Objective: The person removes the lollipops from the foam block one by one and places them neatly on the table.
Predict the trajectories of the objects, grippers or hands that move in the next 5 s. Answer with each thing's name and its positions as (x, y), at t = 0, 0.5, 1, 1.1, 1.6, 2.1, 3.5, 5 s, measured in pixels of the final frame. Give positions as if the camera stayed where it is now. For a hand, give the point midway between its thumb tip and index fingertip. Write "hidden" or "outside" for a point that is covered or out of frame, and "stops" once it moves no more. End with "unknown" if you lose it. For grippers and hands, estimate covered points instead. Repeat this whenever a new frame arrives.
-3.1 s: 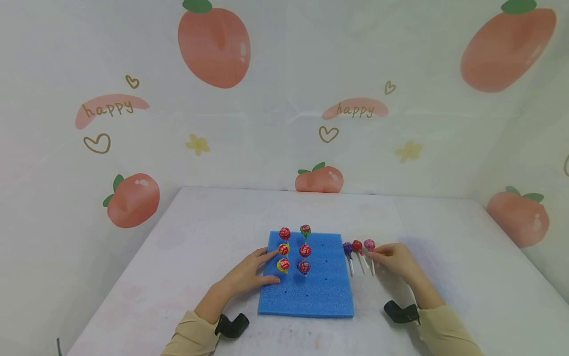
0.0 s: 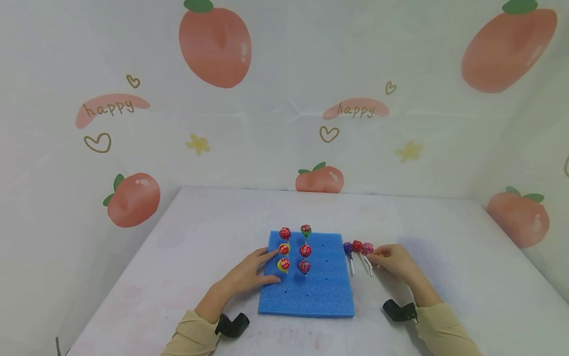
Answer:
right hand: (369, 261) (370, 260) (368, 257) (366, 256) (342, 261) (321, 268) (301, 275) (302, 278)

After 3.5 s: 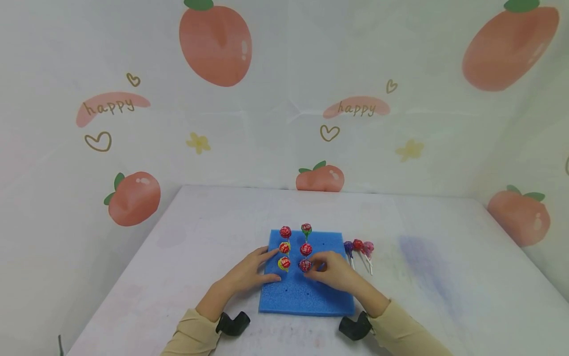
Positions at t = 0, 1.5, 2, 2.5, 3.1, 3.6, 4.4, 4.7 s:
purple and red lollipop: (304, 267) (305, 267) (304, 267) (306, 264) (309, 257) (318, 252) (327, 245) (330, 243)
right hand: (302, 274) (302, 277) (302, 276) (302, 274) (306, 271) (314, 268) (324, 262) (327, 259)

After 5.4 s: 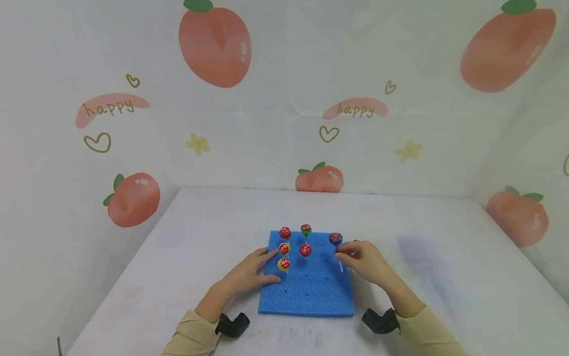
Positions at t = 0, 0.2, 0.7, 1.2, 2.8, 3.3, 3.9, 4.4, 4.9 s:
purple and red lollipop: (336, 241) (338, 241) (342, 241) (347, 240) (365, 237) (368, 237) (370, 238) (374, 240) (376, 241)
right hand: (333, 258) (335, 257) (340, 256) (345, 256) (362, 253) (365, 251) (368, 252) (373, 253) (375, 255)

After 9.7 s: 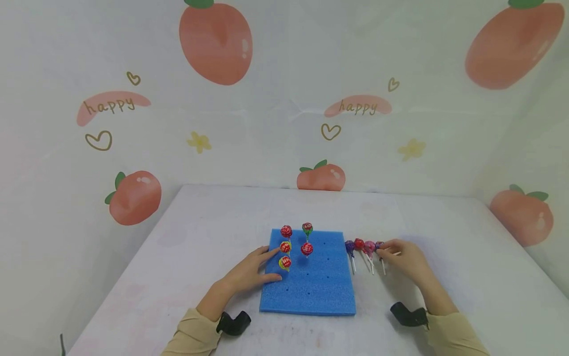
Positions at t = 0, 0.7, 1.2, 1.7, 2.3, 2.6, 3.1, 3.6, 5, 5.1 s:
red lollipop: (307, 249) (307, 249) (307, 249) (307, 249) (307, 250) (307, 251) (307, 252) (309, 247) (325, 245) (326, 245)
right hand: (378, 253) (345, 251) (321, 256) (311, 258) (305, 257) (303, 258) (303, 258) (304, 253) (321, 253) (322, 253)

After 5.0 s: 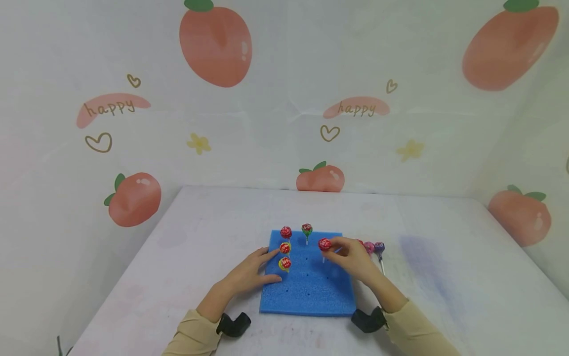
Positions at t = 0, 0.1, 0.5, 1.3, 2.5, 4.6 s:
red lollipop: (325, 246) (325, 246) (330, 245) (340, 243) (354, 243) (373, 237)
right hand: (321, 253) (322, 253) (327, 253) (337, 252) (352, 251) (372, 246)

